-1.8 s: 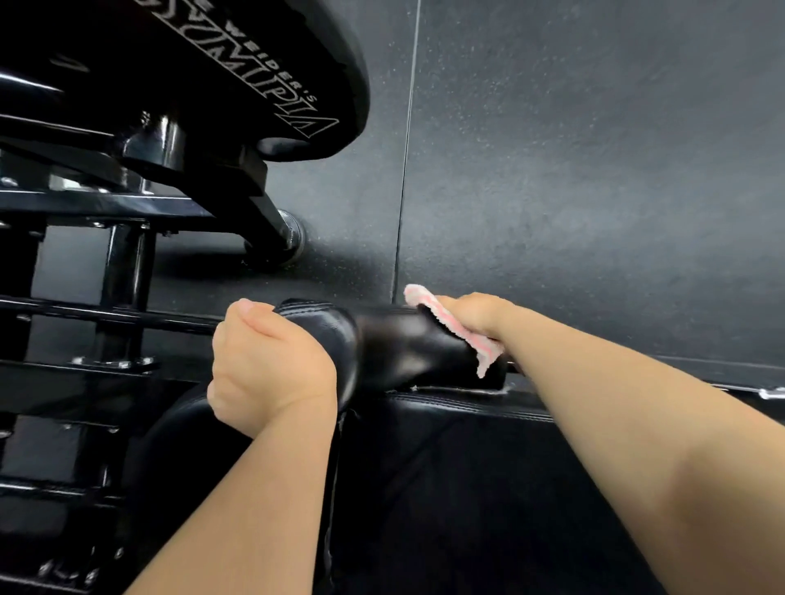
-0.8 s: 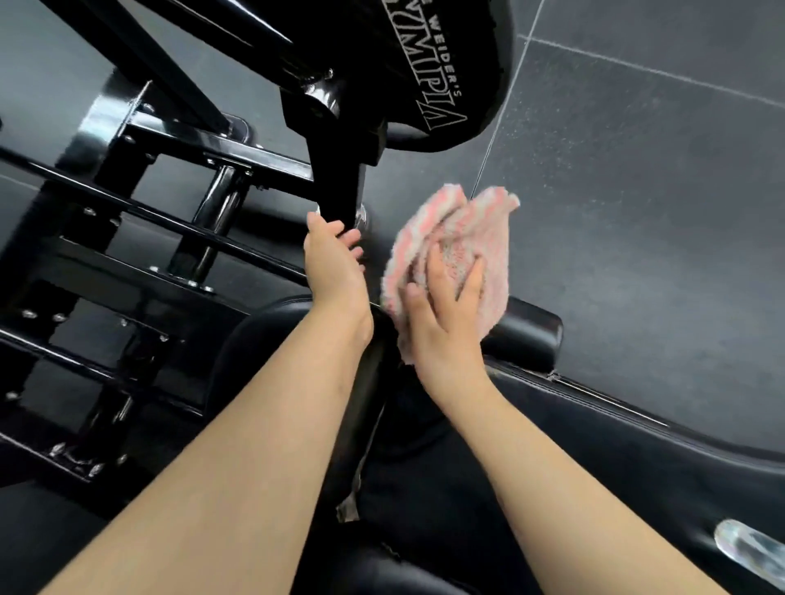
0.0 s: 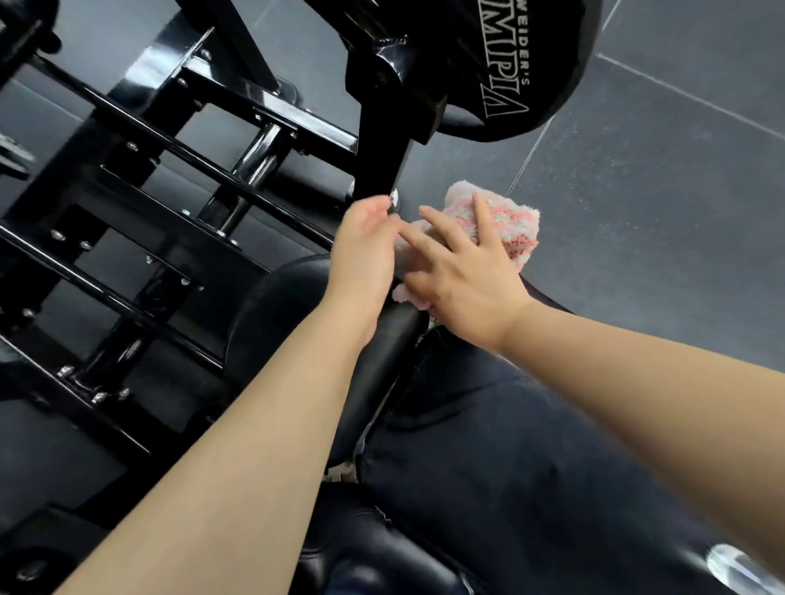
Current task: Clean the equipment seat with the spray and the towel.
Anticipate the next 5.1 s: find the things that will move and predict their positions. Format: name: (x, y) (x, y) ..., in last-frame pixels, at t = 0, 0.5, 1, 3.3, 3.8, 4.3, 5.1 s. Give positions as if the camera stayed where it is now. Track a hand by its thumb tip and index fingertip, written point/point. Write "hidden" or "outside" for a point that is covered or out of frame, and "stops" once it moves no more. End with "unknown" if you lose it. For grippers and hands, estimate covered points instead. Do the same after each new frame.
pink and white striped towel: (488, 231) (469, 255) (449, 266) (450, 238) (444, 231) (490, 250) (473, 260)
left hand: (395, 213)/(400, 194) (405, 240)/(447, 251) (432, 314)/(440, 307) (485, 224)/(494, 239) (485, 235)/(485, 255) (518, 207)/(506, 225) (468, 152)/(481, 147)
right hand: (429, 292)/(425, 288) (504, 271)/(485, 240) (468, 261)/(448, 242) (513, 277)/(508, 268) (515, 279)/(510, 268) (548, 193)/(533, 195) (437, 207)/(461, 237)

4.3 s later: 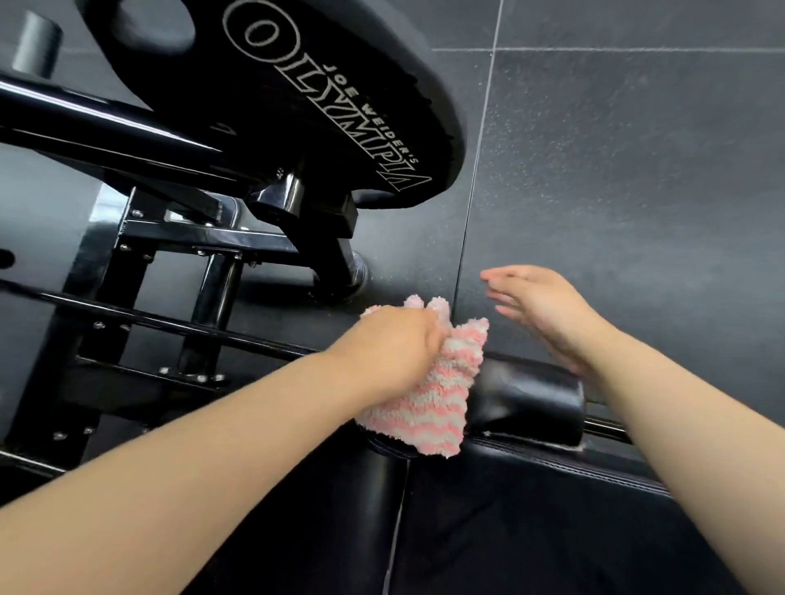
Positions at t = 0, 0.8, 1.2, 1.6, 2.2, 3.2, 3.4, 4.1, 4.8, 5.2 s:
pink and white striped towel: (427, 383) (419, 387) (477, 370) (527, 355) (549, 391) (468, 333) (432, 340) outside outside outside
left hand: (440, 324)/(435, 347) (354, 312)/(372, 288) (418, 306)/(422, 292) (418, 324)/(420, 321) (419, 326)/(419, 320) (436, 308)/(410, 271) (332, 303)/(339, 282) outside outside outside
right hand: (473, 281)/(460, 283) (363, 341)/(397, 366) unknown

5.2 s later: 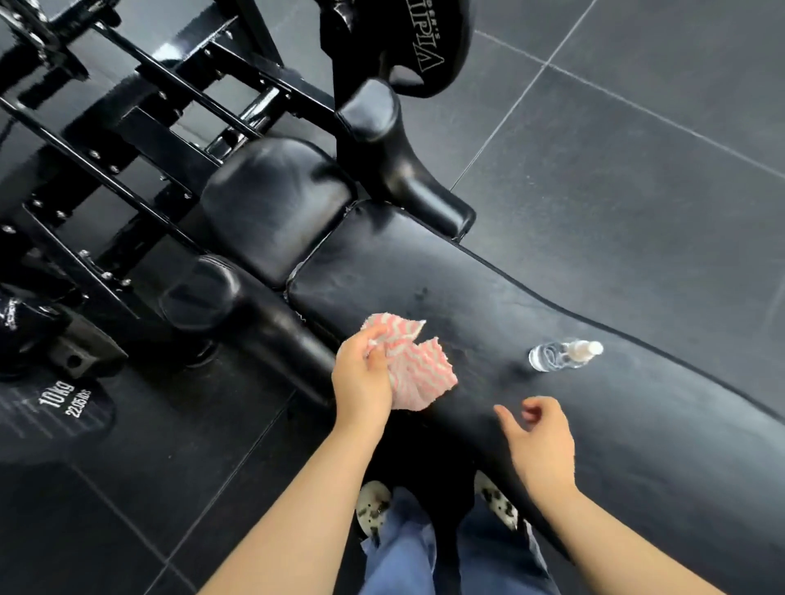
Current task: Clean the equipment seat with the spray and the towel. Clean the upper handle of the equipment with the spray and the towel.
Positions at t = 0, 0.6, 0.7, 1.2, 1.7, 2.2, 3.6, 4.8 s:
pink and white striped towel: (411, 362) (417, 351) (418, 321) (380, 214) (313, 262) (389, 347) hidden hidden
clear spray bottle with white nozzle: (564, 355) (529, 325) (505, 306) (426, 222) (412, 228) (466, 274) hidden hidden
left hand: (375, 347)/(385, 326) (470, 363)/(444, 339) (469, 343)/(452, 320) (404, 229)/(402, 210) (319, 293)/(316, 261) (398, 339)/(397, 314) unknown
right hand: (499, 405)/(529, 402) (512, 329)/(522, 317) (491, 313)/(501, 302) (413, 229)/(426, 218) (401, 236)/(416, 226) (444, 290)/(442, 269) unknown

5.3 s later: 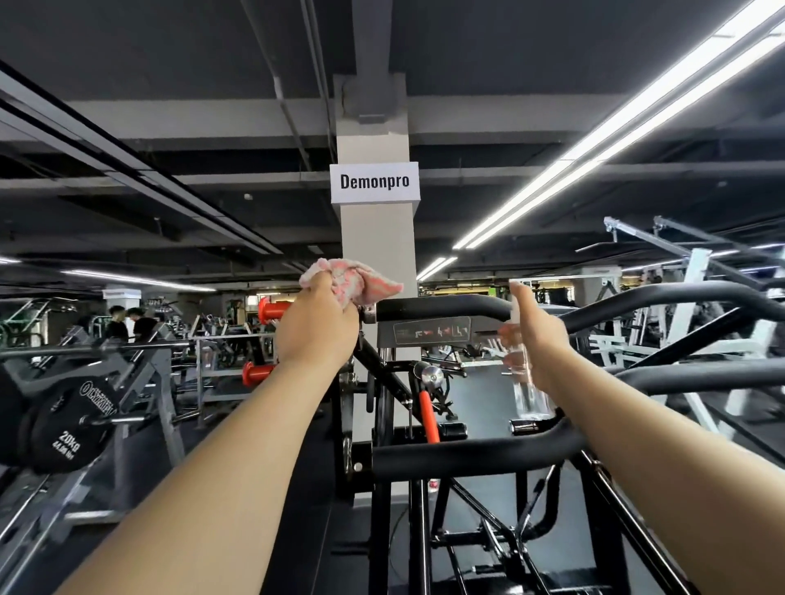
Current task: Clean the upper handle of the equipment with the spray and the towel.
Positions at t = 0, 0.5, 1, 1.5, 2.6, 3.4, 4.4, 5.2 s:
pink and white striped towel: (351, 281) (349, 282) (351, 287) (358, 297) (460, 335) (543, 350) (500, 324) (401, 333)
clear spray bottle with white nozzle: (526, 362) (647, 420) (673, 539) (563, 510) (462, 311) (394, 291) (389, 276) (366, 246)
left hand: (341, 295)/(327, 273) (337, 301)/(324, 284) (341, 309)/(326, 287) (347, 321)/(348, 277) (483, 299)/(476, 304) (422, 290)/(391, 284) (408, 264)/(383, 283) (383, 237)/(357, 237)
right hand: (512, 282)/(504, 319) (626, 333)/(611, 374) (621, 424)/(614, 473) (522, 396)/(507, 456) (480, 339)/(486, 314) (539, 273)/(527, 271) (501, 293)/(493, 283) (387, 297)/(390, 292)

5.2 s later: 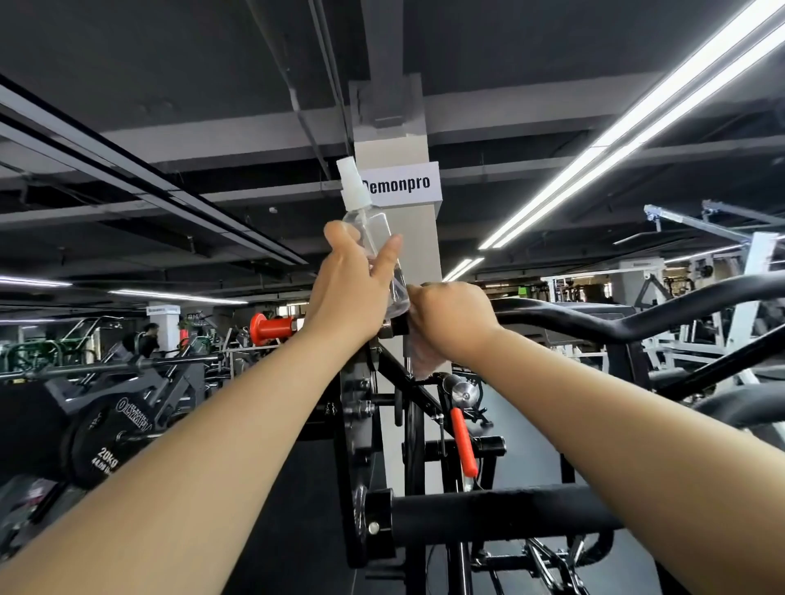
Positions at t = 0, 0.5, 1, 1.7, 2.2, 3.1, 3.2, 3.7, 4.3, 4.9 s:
pink and white striped towel: (424, 346) (395, 338) (506, 312) (634, 381) (652, 359) (628, 387) (620, 376) (578, 375) (466, 338) (440, 361)
clear spray bottle with white nozzle: (374, 243) (381, 238) (388, 259) (390, 259) (393, 261) (387, 257) (389, 257) (390, 257) (372, 243) (371, 241)
left hand: (394, 231)/(363, 233) (407, 239)/(371, 228) (414, 248)/(378, 246) (416, 247)/(381, 243) (420, 251)/(383, 245) (412, 248)/(383, 249) (412, 247)/(383, 249) (411, 243)/(382, 246) (390, 229)/(364, 235) (394, 234)/(365, 233)
right hand: (405, 305)/(409, 298) (390, 327)/(387, 301) (536, 339)/(520, 297) (610, 346)/(623, 339) (669, 252)/(686, 253) (595, 341)/(588, 312) (588, 320)/(598, 320) (557, 319)/(552, 315) (418, 299)/(417, 318) (399, 364)/(398, 338)

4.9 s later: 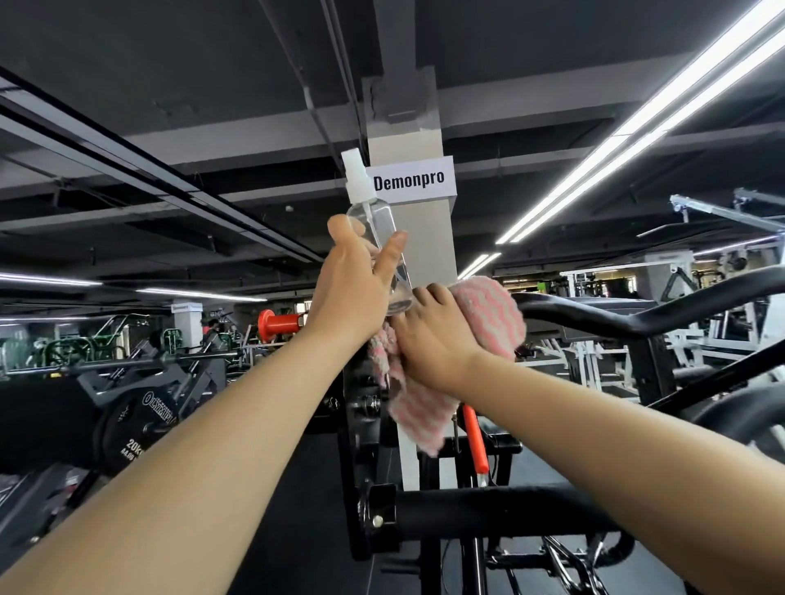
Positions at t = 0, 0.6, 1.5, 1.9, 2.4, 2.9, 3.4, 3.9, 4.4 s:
pink and white striped towel: (448, 356) (437, 361) (566, 348) (620, 394) (619, 315) (564, 313) (444, 324) (558, 372) (480, 592)
clear spray bottle with white nozzle: (374, 236) (379, 236) (391, 254) (393, 251) (395, 252) (392, 246) (391, 242) (411, 327) (411, 385)
left hand: (397, 228)/(368, 228) (402, 230)/(370, 230) (421, 247)/(383, 243) (420, 242)/(382, 237) (423, 243)/(381, 237) (416, 237)/(378, 232) (419, 237)/(380, 228) (439, 311)/(402, 298) (424, 379)/(398, 370)
right hand: (406, 359)/(406, 333) (399, 320)/(403, 313) (587, 344)/(571, 301) (636, 367)/(621, 359) (619, 290)/(593, 305) (521, 279)/(511, 293) (399, 310)/(398, 316) (533, 376)/(528, 383) (474, 546)/(446, 463)

